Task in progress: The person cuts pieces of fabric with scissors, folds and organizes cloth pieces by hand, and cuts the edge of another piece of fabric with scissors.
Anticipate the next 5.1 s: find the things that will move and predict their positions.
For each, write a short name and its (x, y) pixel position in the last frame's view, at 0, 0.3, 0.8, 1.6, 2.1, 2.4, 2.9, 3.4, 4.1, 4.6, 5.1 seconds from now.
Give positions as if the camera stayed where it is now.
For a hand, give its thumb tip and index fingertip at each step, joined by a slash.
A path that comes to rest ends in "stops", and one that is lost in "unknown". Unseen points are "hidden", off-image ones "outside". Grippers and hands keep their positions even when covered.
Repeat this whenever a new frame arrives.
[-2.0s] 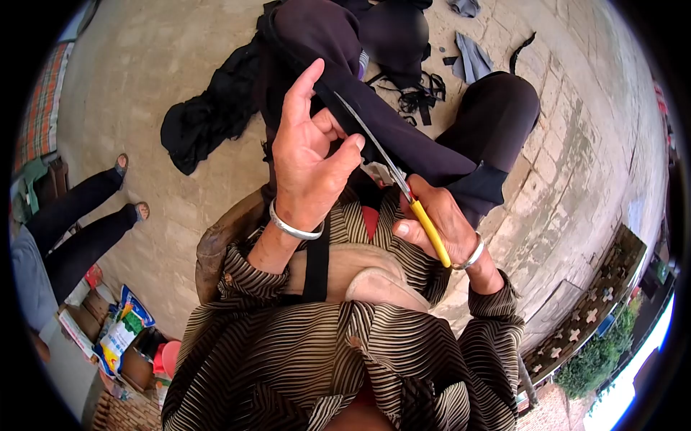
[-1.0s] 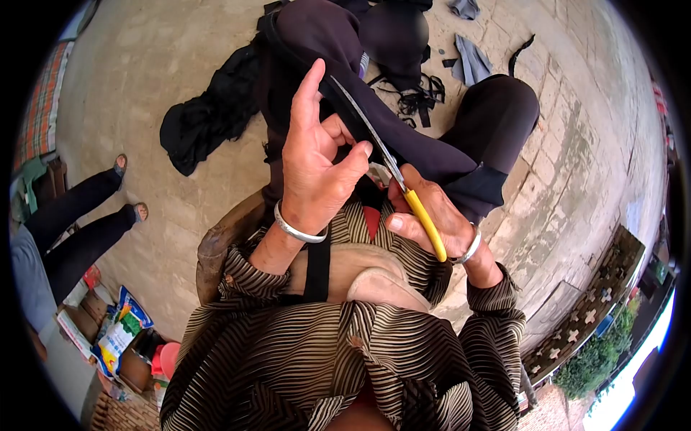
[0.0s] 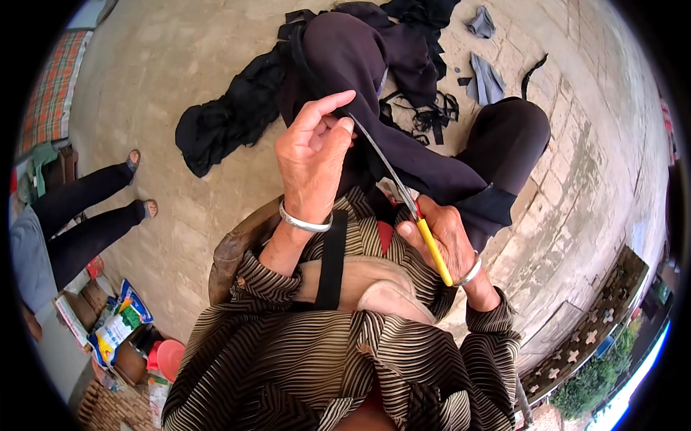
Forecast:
yellow-handled scissors: (410, 203) (412, 204) (410, 204) (402, 210) (428, 222) (480, 226) (459, 234) (471, 238) (459, 240) (459, 238) (460, 233)
large dark purple fabric piece: (402, 157) (409, 159) (407, 157) (389, 156) (393, 151) (444, 134) (455, 168) (484, 198) stops
left hand: (351, 122)/(352, 94) (343, 121)/(347, 100) (357, 129)/(353, 98) (320, 81)/(292, 72) (319, 58)/(311, 59) (372, 25)/(374, 30) (434, 46)/(420, 47) (469, 146)/(460, 138) (463, 157)/(472, 129) (469, 183)/(474, 126) (466, 185)/(468, 121)
right hand: (395, 226)/(419, 221) (400, 225)/(415, 232) (398, 226)/(409, 234) (391, 237)/(414, 237) (418, 249)/(428, 250) (479, 246)/(458, 246) (449, 251)/(455, 258) (465, 254)/(463, 263) (449, 254)/(455, 266) (449, 251)/(453, 261) (445, 265)/(451, 258)

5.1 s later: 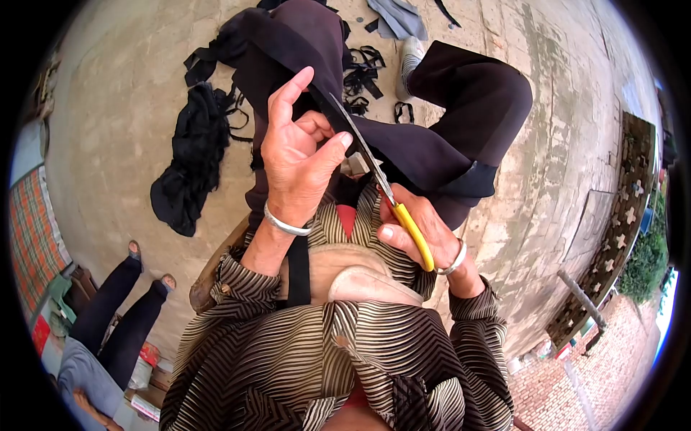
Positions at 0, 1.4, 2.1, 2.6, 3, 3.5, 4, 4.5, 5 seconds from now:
yellow-handled scissors: (385, 187) (382, 176) (386, 183) (381, 181) (379, 179) (378, 173) (377, 171) (372, 163) (367, 173)
large dark purple fabric piece: (380, 138) (370, 136) (359, 136) (359, 133) (364, 133) (366, 134) (360, 129) (356, 127) (343, 125)
left hand: (348, 138)/(313, 74) (346, 136)/(303, 65) (308, 106)/(307, 62) (324, 112)/(298, 61) (332, 125)/(294, 62) (333, 127)/(293, 61) (330, 127)/(287, 58) (330, 128)/(282, 60) (287, 102)/(287, 57)
right hand: (373, 231)/(394, 215) (369, 225)/(390, 198) (369, 210)/(400, 205) (363, 205)/(397, 205) (359, 210)/(392, 203) (362, 225)/(385, 189) (357, 209)/(388, 187) (350, 194)/(378, 183) (348, 199)/(383, 196)

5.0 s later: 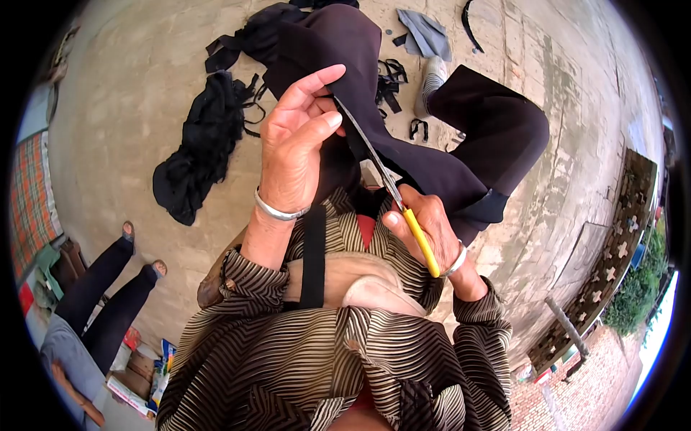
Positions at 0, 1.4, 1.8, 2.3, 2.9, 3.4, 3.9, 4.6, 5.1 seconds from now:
yellow-handled scissors: (395, 194) (402, 197) (399, 195) (396, 194) (396, 194) (393, 190) (391, 186) (391, 185) (385, 184)
large dark purple fabric piece: (389, 149) (388, 147) (394, 148) (394, 147) (392, 146) (395, 146) (390, 143) (386, 140) (381, 135)
left hand: (339, 116)/(341, 69) (312, 64)/(314, 71) (311, 69)/(310, 56) (337, 97)/(325, 50) (336, 100)/(316, 44) (346, 112)/(311, 46) (345, 123)/(306, 49) (342, 119)/(293, 43) (345, 122)/(297, 43)
right hand: (378, 218)/(405, 216) (386, 219)/(409, 223) (383, 212)/(394, 213) (380, 213)/(398, 215) (380, 214)/(395, 216) (377, 212)/(396, 214) (375, 238)/(394, 211) (371, 221)/(394, 199) (365, 228)/(390, 198)

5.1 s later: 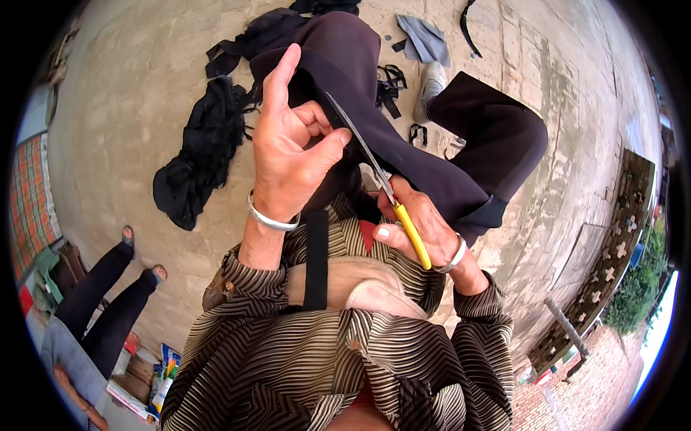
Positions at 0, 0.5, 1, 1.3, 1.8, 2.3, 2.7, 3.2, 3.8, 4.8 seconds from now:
yellow-handled scissors: (388, 191) (389, 186) (385, 178) (385, 180) (386, 190) (383, 193) (386, 191) (372, 192) (369, 198) (372, 204)
large dark purple fabric piece: (384, 144) (382, 141) (382, 138) (380, 138) (377, 142) (377, 144) (371, 141) (358, 174) (362, 174) (366, 189)
left hand: (350, 132)/(302, 52) (351, 133)/(301, 50) (351, 135)/(301, 49) (345, 134)/(299, 47) (288, 88)/(284, 45) (277, 90)/(282, 68) (292, 93)/(311, 74) (286, 107)/(292, 83) (281, 117)/(282, 103) (273, 129)/(275, 111)
right hand: (369, 234)/(392, 204) (368, 213)/(394, 202) (360, 215)/(386, 192) (364, 201)/(392, 200) (370, 214)/(394, 211) (367, 216)/(394, 217) (373, 215)/(388, 212) (368, 208)/(384, 229) (368, 218)/(381, 241) (370, 225)/(383, 245)

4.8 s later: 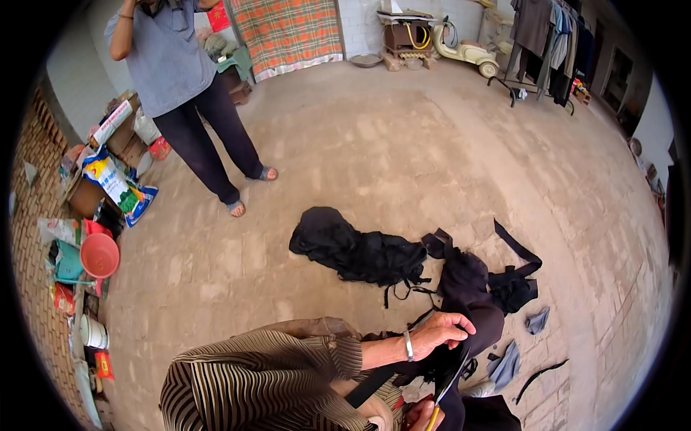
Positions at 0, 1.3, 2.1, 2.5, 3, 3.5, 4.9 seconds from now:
large dark purple fabric piece: (452, 390) (455, 390) (468, 384) (472, 387) (479, 388) (476, 383) (478, 376)
left hand: (465, 337)/(471, 333) (461, 350)/(474, 326) (467, 359)/(484, 331) (471, 363)/(492, 332) (474, 363)/(497, 331) (474, 361)/(496, 328) (475, 355)/(495, 322)
right hand: (430, 403)/(414, 416) (420, 399)/(412, 400) (426, 398)/(422, 406) (425, 408)/(427, 409) stops

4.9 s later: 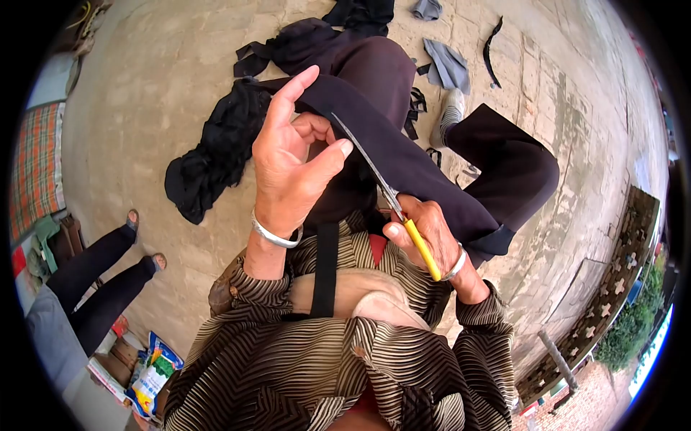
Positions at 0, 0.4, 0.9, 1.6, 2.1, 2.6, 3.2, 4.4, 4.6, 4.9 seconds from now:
yellow-handled scissors: (395, 206) (393, 207) (391, 203) (391, 202) (388, 200) (380, 193) (382, 198) (385, 206) (387, 204) (390, 202)
large dark purple fabric piece: (397, 162) (392, 162) (390, 159) (388, 158) (384, 160) (382, 156) (381, 163) (385, 165) (391, 163) (395, 162)
left hand: (350, 145)/(320, 71) (343, 141)/(313, 75) (341, 146)/(311, 67) (345, 146)/(307, 66) (343, 152)/(302, 64) (351, 154)/(303, 65) (329, 139)/(313, 68) (304, 94)/(286, 56) (305, 90)/(306, 68) (310, 92)/(318, 77)
right hand: (378, 230)/(406, 225) (374, 230)/(402, 223) (374, 253)/(390, 219) (373, 242)/(400, 221) (366, 223)/(389, 218) (359, 233)/(381, 211) (364, 221)/(383, 219) (367, 226)/(388, 225) (369, 222)/(390, 226) (375, 219)/(388, 220)

